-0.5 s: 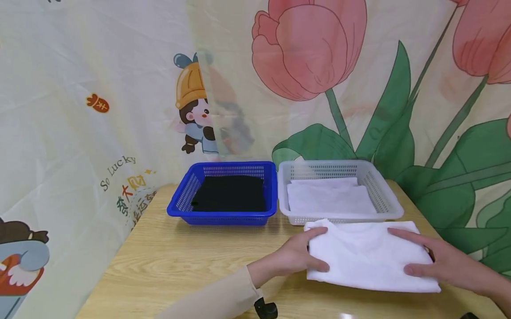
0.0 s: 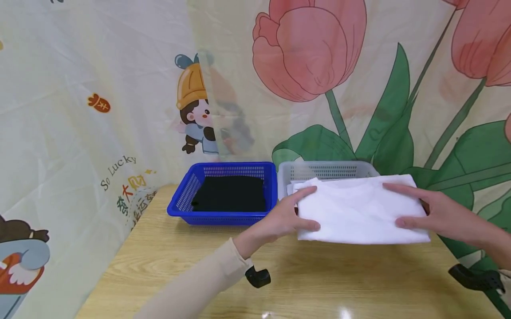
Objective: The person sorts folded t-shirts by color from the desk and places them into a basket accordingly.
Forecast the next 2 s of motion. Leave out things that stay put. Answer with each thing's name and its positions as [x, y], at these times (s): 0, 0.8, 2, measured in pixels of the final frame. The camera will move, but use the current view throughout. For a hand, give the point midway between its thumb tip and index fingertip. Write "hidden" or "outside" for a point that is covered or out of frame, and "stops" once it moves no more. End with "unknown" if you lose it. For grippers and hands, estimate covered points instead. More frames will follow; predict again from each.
folded white t-shirt: [361, 210] [336, 185] [329, 196]
left hand: [318, 207] [309, 180] [306, 194]
right hand: [389, 202] [358, 180] [348, 192]

